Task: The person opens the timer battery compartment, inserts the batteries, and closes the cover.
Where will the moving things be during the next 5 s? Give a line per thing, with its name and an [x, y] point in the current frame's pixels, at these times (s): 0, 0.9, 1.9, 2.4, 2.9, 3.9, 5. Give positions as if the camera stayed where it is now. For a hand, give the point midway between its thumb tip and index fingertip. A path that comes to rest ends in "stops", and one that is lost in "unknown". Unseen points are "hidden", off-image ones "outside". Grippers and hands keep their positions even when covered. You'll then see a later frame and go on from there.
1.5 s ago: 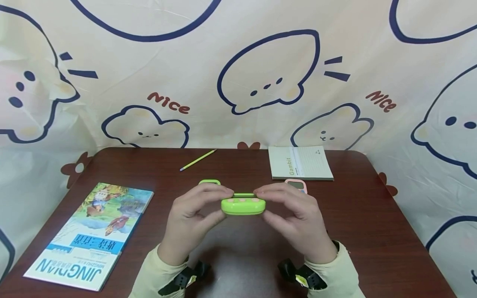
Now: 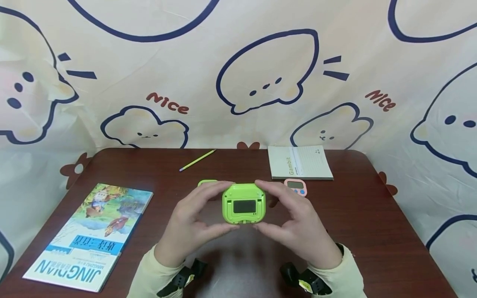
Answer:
green timer with pink buttons: [244, 204] [252, 213] [251, 211] [249, 209] [246, 208] stops
green battery cover: [244, 190] [253, 198] [252, 195] [269, 195] [284, 206] [270, 236] [268, 238]
left hand: [232, 206] [243, 213] [243, 211] [240, 211] [236, 209] stops
right hand: [249, 205] [254, 199] [252, 195] [274, 192] [288, 206] [271, 236] [276, 237]

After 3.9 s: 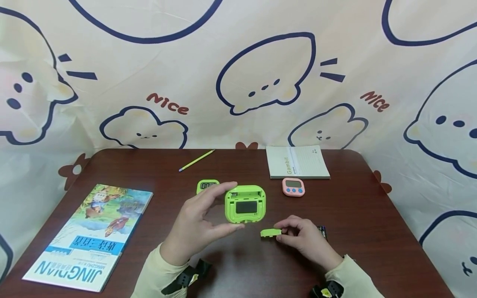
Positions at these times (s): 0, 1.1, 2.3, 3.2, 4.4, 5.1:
black AAA battery: [324, 232] [324, 232] [324, 232] [329, 227] [259, 199] [250, 197]
right hand: [270, 234] [276, 235] [322, 229] [323, 226] [256, 204] [262, 194]

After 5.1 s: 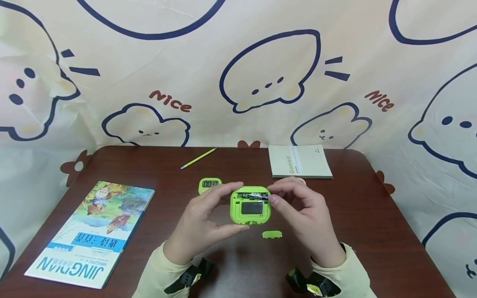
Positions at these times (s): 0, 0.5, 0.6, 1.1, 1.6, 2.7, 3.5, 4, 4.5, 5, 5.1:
green battery cover: [272, 234] [272, 234] [272, 234] [272, 234] [272, 234] [277, 207] [252, 188] [249, 196] [248, 193] [252, 195] [252, 196]
right hand: [265, 193] [263, 196] [263, 196] [266, 192] [267, 225] [269, 206] [259, 188] [253, 196] [249, 209] [250, 211] [251, 212]

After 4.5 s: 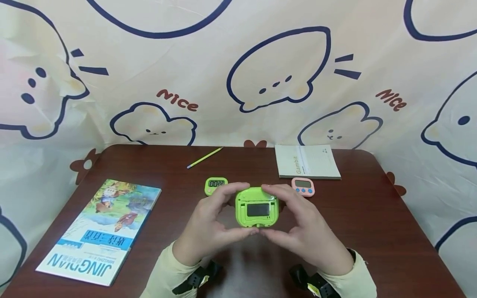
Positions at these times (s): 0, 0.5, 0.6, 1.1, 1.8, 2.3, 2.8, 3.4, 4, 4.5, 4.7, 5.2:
right hand: [257, 210] [258, 212] [259, 213] [262, 212] [262, 204] [258, 208] [256, 206] [260, 202] stops

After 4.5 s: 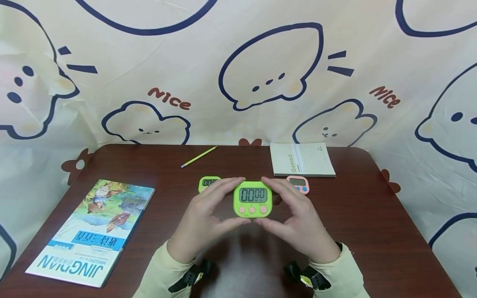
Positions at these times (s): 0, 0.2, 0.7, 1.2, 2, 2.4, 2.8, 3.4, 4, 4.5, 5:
green timer with pink buttons: [253, 199] [252, 199] [252, 200] [253, 200] [252, 199] [252, 192] [254, 184] stops
left hand: [243, 201] [243, 201] [243, 201] [243, 202] [242, 200] [242, 195] [244, 185] [244, 182] [241, 184] stops
right hand: [253, 200] [253, 199] [253, 200] [253, 201] [254, 198] [254, 194] [257, 185] [254, 182] stops

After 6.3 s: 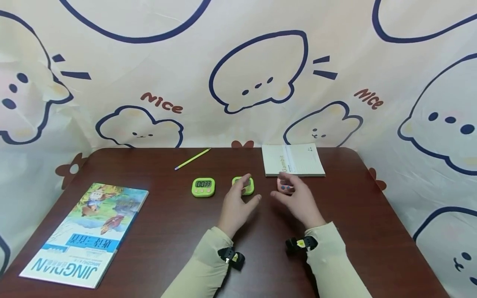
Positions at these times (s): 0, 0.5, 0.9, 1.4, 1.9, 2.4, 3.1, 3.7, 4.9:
pink timer with blue buttons: [285, 185] [288, 185] [288, 184] [288, 184] [277, 179] [249, 188] [241, 203] [241, 204] [234, 201]
left hand: [251, 185] [273, 186] [278, 187] [277, 186] [266, 181] [239, 190] [231, 203] [230, 203] [223, 204]
right hand: [271, 183] [289, 179] [290, 184] [291, 183] [280, 180] [253, 189] [247, 203] [247, 203] [242, 203]

